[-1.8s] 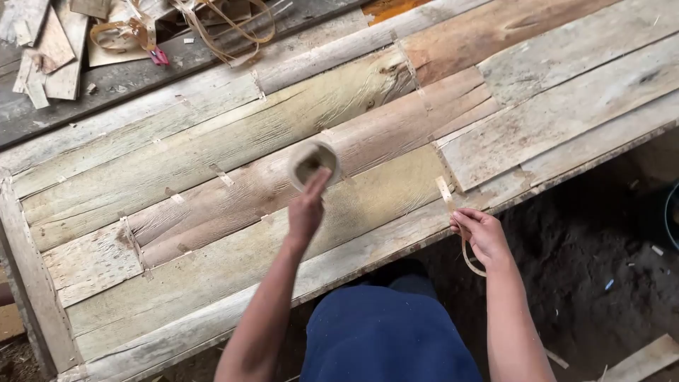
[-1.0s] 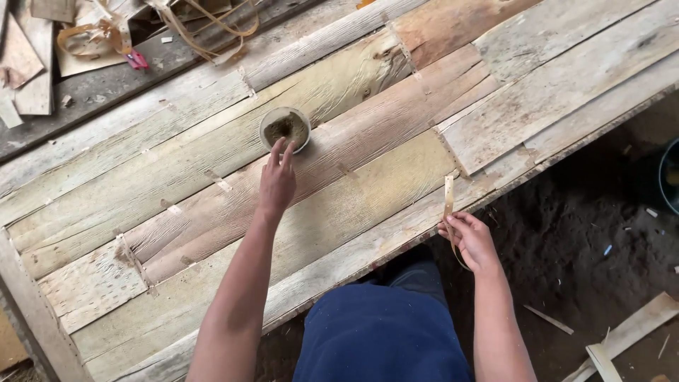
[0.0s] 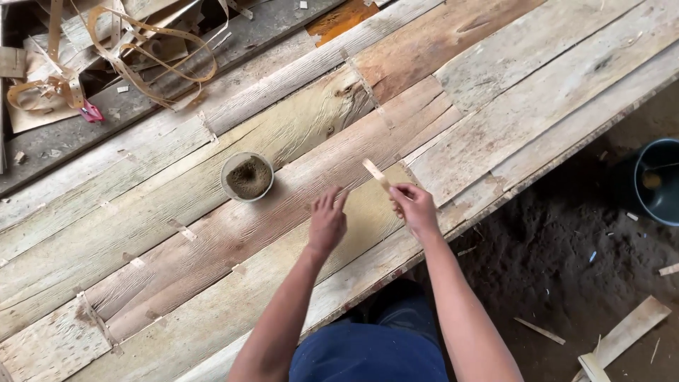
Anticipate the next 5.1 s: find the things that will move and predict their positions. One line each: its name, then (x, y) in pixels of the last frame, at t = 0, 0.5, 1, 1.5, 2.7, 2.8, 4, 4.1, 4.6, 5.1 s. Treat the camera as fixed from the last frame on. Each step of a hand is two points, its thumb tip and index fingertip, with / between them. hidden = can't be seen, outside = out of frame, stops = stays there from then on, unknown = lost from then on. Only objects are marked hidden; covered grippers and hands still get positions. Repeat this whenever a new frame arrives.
strip of brown paper tape: (388, 188) (384, 196) (390, 197) (383, 192) (412, 193) (417, 193) (359, 242) (358, 245) (336, 241) (286, 220)
left hand: (339, 214)/(349, 191) (352, 203)/(367, 178) (361, 200)/(372, 180) (362, 207)/(377, 185) (363, 206)/(378, 187) (364, 207)/(379, 186) (352, 228)/(340, 212) (349, 229)/(337, 213) (324, 219)/(298, 199) (268, 197)/(245, 185)
right hand: (390, 191)/(392, 190) (385, 194)/(385, 194) (392, 198)/(393, 197) (381, 193)/(386, 191) (373, 205)/(372, 203) (381, 203)/(383, 203) (354, 233)/(358, 226) (351, 235)/(355, 226) (326, 225)/(328, 213) (271, 214)/(278, 204)

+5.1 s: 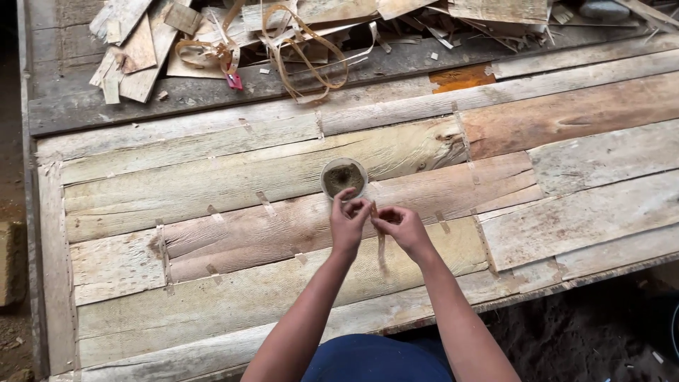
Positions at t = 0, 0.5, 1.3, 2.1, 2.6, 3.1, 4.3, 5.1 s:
strip of brown paper tape: (379, 231) (353, 185) (347, 183) (431, 176) (431, 179) (435, 182) (449, 209) (452, 253)
left hand: (373, 205)/(355, 188) (325, 181)/(314, 169) (345, 208)/(337, 167) (390, 214)/(398, 193) (409, 191)/(425, 171) (412, 190)/(427, 172) (417, 191)/(434, 179) (362, 203)/(360, 181)
right hand: (368, 221)/(374, 215) (356, 185)/(354, 181) (346, 186)/(353, 175) (433, 177)/(435, 175) (431, 178)/(430, 175) (435, 178)/(435, 179) (438, 193)/(441, 191) (445, 241)/(455, 227)

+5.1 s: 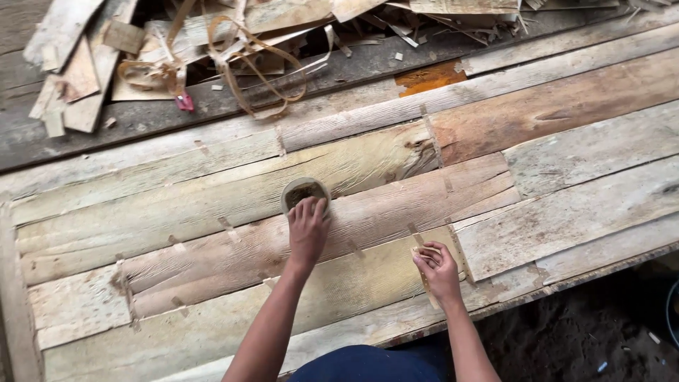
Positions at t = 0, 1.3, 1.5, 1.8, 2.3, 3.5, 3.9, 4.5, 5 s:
round plastic cup with brown sponge: (306, 197) (322, 324) (323, 337) (295, 357) (199, 363) (115, 347) stops
strip of brown paper tape: (423, 272) (417, 370) (417, 378) (396, 364) (335, 360) (140, 376) (123, 359) (119, 344) (142, 338)
left hand: (329, 222)/(325, 201) (303, 337)/(304, 334) (305, 352)/(305, 348) (280, 379)/(278, 376) outside (131, 369)/(123, 354) (94, 356)/(82, 338) outside/(103, 354) outside/(108, 342)
right hand: (415, 259)/(426, 244) (406, 358)/(407, 348) (404, 367)/(406, 356) (390, 360)/(391, 348) (328, 357)/(329, 345) outside/(147, 370) (127, 363)/(133, 354) (127, 352)/(137, 348) (136, 348)/(143, 343)

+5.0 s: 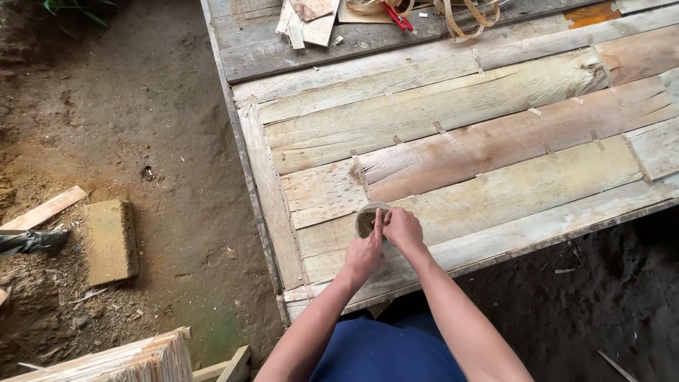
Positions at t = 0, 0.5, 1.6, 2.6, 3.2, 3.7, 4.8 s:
strip of brown paper tape: (385, 221) (384, 232) (364, 267) (371, 291) (365, 280) stops
left hand: (380, 256)/(379, 212) (371, 249)/(375, 209) (332, 276)/(339, 271) (341, 290)/(360, 272) (344, 293)/(360, 280) stops
right hand: (382, 229)/(385, 226) (394, 236)/(397, 232) (373, 276)/(373, 276) (374, 293)/(377, 292) (365, 283)/(370, 282) (368, 285)/(368, 284) (364, 287)/(364, 284)

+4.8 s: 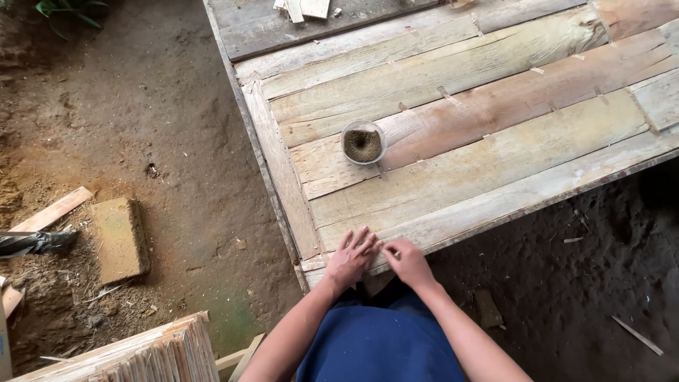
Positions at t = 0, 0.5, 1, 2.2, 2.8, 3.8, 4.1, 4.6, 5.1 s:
strip of brown paper tape: (383, 248) (407, 252) (396, 231) (364, 144) (363, 145) (366, 146) (368, 148) (376, 150) (461, 159)
left hand: (363, 266)/(380, 247) (364, 260)/(377, 233) (394, 233)/(396, 216) (356, 140)/(347, 128) (355, 141)/(345, 130) (375, 177)/(364, 141) (370, 174)/(358, 137) (364, 177)/(359, 136) (358, 180)/(375, 154)
right hand: (382, 252)/(382, 249) (404, 243)/(411, 228) (396, 239)/(399, 227) (373, 156)/(375, 151) (375, 149)/(373, 149) (373, 147)/(376, 141) (370, 149)/(380, 141) (383, 153)/(396, 143) (471, 167)/(487, 167)

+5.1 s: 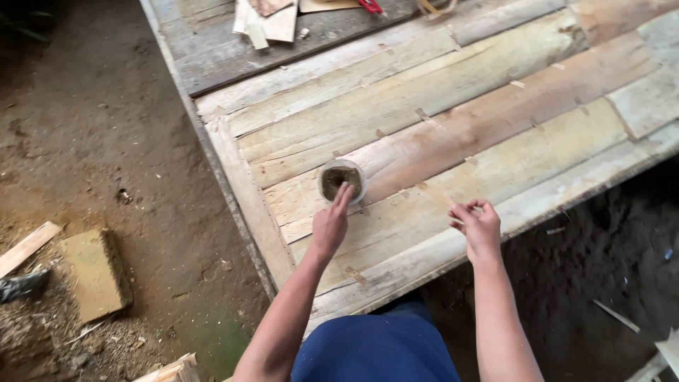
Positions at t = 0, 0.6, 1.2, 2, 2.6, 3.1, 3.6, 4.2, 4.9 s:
strip of brown paper tape: (440, 198) (422, 244) (424, 251) (419, 245) stops
left hand: (336, 217)/(352, 190) (394, 274)/(404, 260) (401, 272)/(417, 250) (407, 272)/(420, 248) (403, 274)/(413, 244) (402, 271)/(409, 240) (397, 268)/(405, 244) (337, 294)/(351, 276) (334, 297)/(353, 277)
right hand: (452, 206)/(468, 205) (434, 250)/(444, 248) (432, 255)/(440, 253) (429, 270)/(420, 245) (424, 267)/(419, 247) (419, 260)/(416, 245) (419, 267)/(419, 250) (365, 291)/(354, 274) (371, 285)/(364, 270)

